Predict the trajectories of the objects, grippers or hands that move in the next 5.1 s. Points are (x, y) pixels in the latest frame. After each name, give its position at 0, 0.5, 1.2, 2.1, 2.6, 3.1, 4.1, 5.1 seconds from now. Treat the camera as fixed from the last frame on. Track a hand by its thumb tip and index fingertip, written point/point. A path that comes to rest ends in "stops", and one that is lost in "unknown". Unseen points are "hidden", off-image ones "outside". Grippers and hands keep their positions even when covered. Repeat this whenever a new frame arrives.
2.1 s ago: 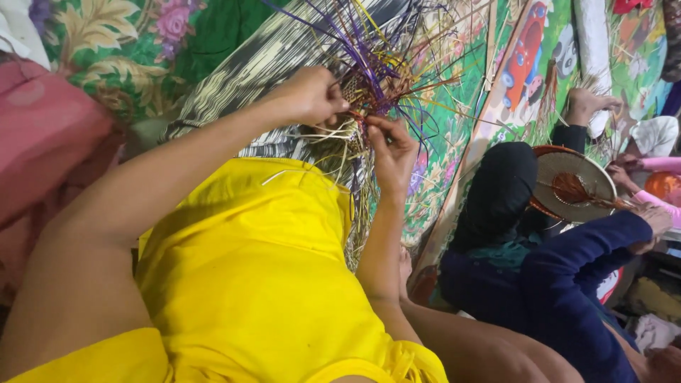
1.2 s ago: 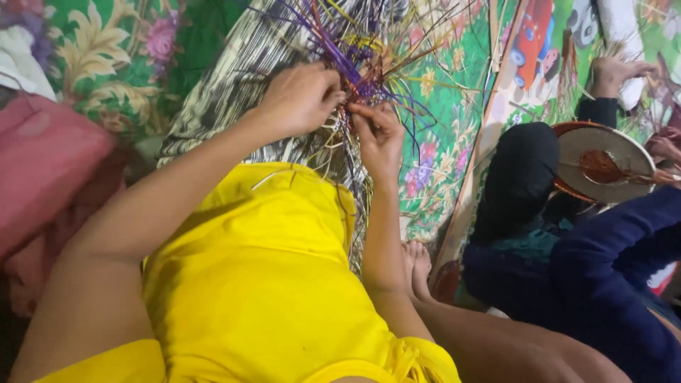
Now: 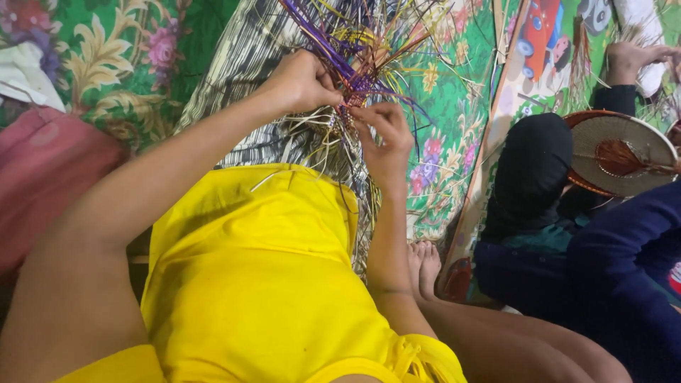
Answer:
unfinished multicolored straw weaving: (358, 81) (354, 78) (350, 77) (342, 73) (332, 78) (333, 80) (351, 86) (351, 86)
left hand: (341, 103)/(332, 101) (339, 102)/(329, 95) (340, 105)/(330, 99) (340, 106)/(336, 99) (330, 102)/(331, 109) (330, 104)/(329, 110) (303, 113)/(306, 85) (282, 110)/(275, 86)
right hand: (357, 118)/(356, 109) (350, 114)/(345, 102) (345, 119)/(347, 105) (345, 95)/(345, 93) (346, 104)/(347, 102) (345, 125)/(346, 120) (377, 129)/(385, 122) (372, 120)/(369, 114)

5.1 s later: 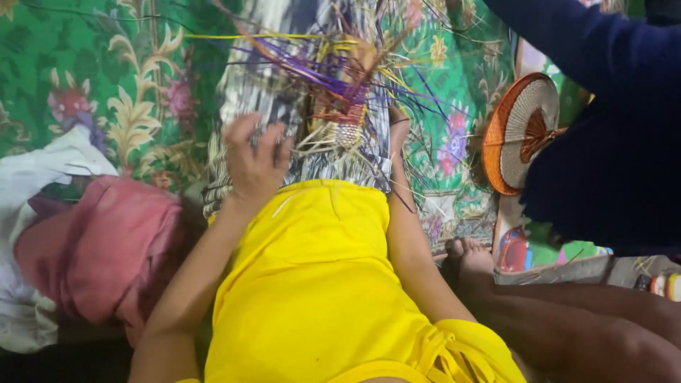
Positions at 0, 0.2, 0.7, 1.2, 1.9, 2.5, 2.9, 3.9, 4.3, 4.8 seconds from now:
unfinished multicolored straw weaving: (348, 98) (349, 100) (346, 100) (346, 96) (335, 91) (330, 89) (311, 96) (315, 96) (319, 93) (324, 90)
left hand: (291, 139)/(279, 119) (330, 155)/(323, 130) (337, 147)/(318, 119) (335, 144)/(316, 121) (323, 142)/(308, 124) (315, 140)/(304, 125) (299, 147)/(291, 131) (306, 145)/(295, 130) (310, 143)/(298, 127) (311, 138)/(302, 123)
right hand: (385, 111)/(382, 105) (387, 117)/(386, 112) (388, 109)/(394, 107) (394, 117)/(411, 108) (410, 109)/(408, 99) (416, 59)/(408, 66) (437, 81)/(434, 64) (384, 104)/(396, 86) (390, 74)/(396, 74) (394, 74)/(392, 75)

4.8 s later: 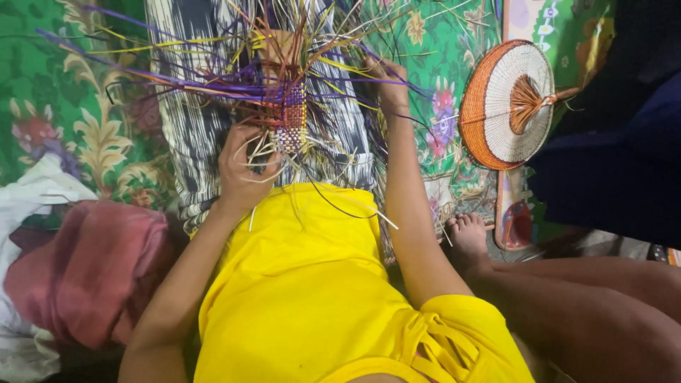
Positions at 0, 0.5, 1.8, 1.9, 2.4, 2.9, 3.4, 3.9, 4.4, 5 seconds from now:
unfinished multicolored straw weaving: (284, 94) (317, 85) stops
yellow straw strand: hidden (384, 110) (375, 118) (385, 152) (488, 193) (369, 122) (320, 116) (318, 143) (347, 142) (280, 110)
left hand: (274, 147)/(262, 133) (253, 199)/(261, 177) (328, 169)/(336, 157) (345, 170)/(355, 165) (237, 101)/(245, 99) (306, 149)/(308, 149) (238, 134)/(256, 125) (270, 211)/(265, 198) (290, 175)/(299, 168) (81, 80)/(116, 94)
right hand: (366, 62)/(364, 63) (370, 131)/(370, 128) (369, 142)/(360, 122) (363, 167)/(352, 141) (530, 200)/(499, 194) (337, 160)/(332, 149) (362, 150)/(349, 148) (361, 95)/(350, 103) (380, 99)/(388, 64) (358, 126)/(353, 128)

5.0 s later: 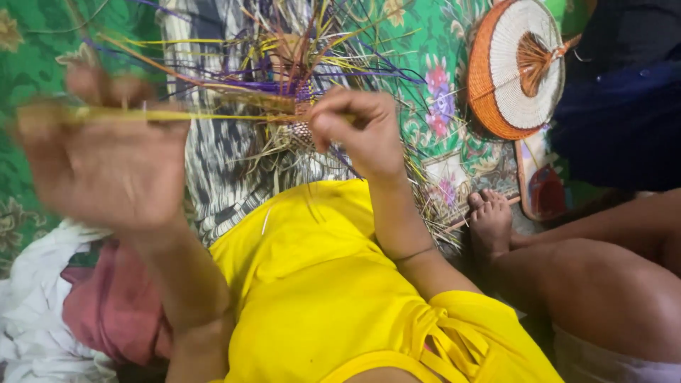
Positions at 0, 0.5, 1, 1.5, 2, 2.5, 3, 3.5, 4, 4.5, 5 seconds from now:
unfinished multicolored straw weaving: (293, 87) (295, 94) (317, 98) (334, 102) (330, 99) (317, 96) (307, 94) (307, 96) (302, 92) (306, 88) (305, 86)
yellow straw strand: (229, 117) (311, 66) (332, 71) hidden hidden hidden hidden hidden hidden hidden hidden
left hand: (40, 124)/(67, 130) (199, 105)/(147, 107) (316, 171)/(313, 143) (313, 170)/(305, 136) (315, 180)/(312, 141) (312, 137)/(293, 130) (293, 127)/(291, 127) (309, 146)/(291, 135) (307, 138)/(289, 136) (318, 139)/(291, 129) (324, 135)/(293, 124)
right hand: (316, 118)/(310, 121) (306, 89)/(309, 81) (319, 98)/(325, 94) (340, 111)/(343, 103) (338, 107)/(341, 98) (336, 101)/(339, 93) (310, 114)/(313, 109) (328, 148)/(328, 145) (310, 110)/(309, 104) (308, 118)/(306, 112) (307, 116)/(305, 109)

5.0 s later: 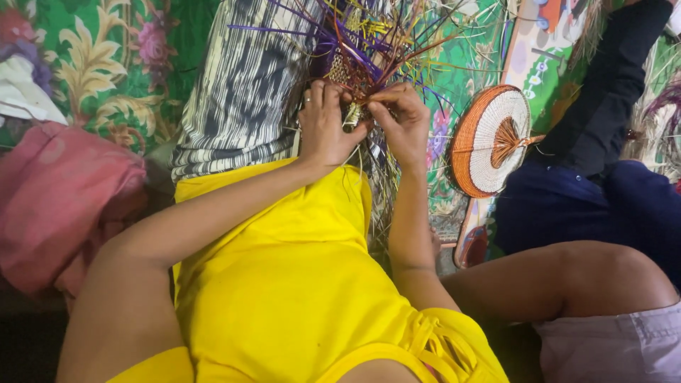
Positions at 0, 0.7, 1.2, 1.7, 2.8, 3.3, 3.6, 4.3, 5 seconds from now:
left hand: (365, 128)/(344, 104) (369, 124)/(347, 102) (368, 126)/(346, 103) (349, 129)/(347, 117) (355, 122)/(347, 118) (355, 126)/(348, 119) (352, 122)/(346, 117) (353, 112)/(356, 106) (355, 112)/(359, 103)
right hand: (369, 104)/(371, 97) (377, 104)/(376, 99) (376, 108)/(375, 103) (369, 111)/(370, 106) (371, 108)/(370, 102) (367, 115)/(368, 113) (371, 107)/(371, 105) (372, 103)/(370, 100) (371, 101)/(372, 98)

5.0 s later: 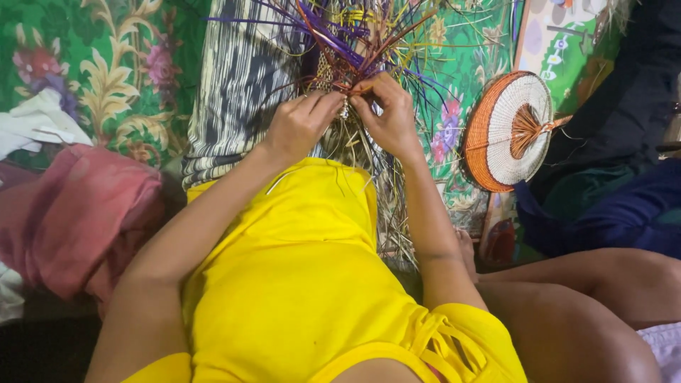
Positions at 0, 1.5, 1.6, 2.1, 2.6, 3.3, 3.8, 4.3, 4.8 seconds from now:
left hand: (340, 106)/(341, 97) (333, 109)/(335, 105) (336, 108)/(338, 102) (339, 108)/(337, 107) (325, 110)/(322, 108) (341, 98)/(339, 91) (329, 94)/(337, 95) (343, 121)/(325, 110) (347, 115)/(334, 108)
right hand: (354, 94)/(355, 91) (351, 99)/(349, 96) (352, 99)/(351, 95) (350, 103)/(349, 98) (354, 100)/(339, 92) (352, 95)/(344, 93) (349, 95)/(344, 97) (344, 105)/(344, 103) (347, 103)/(349, 94)

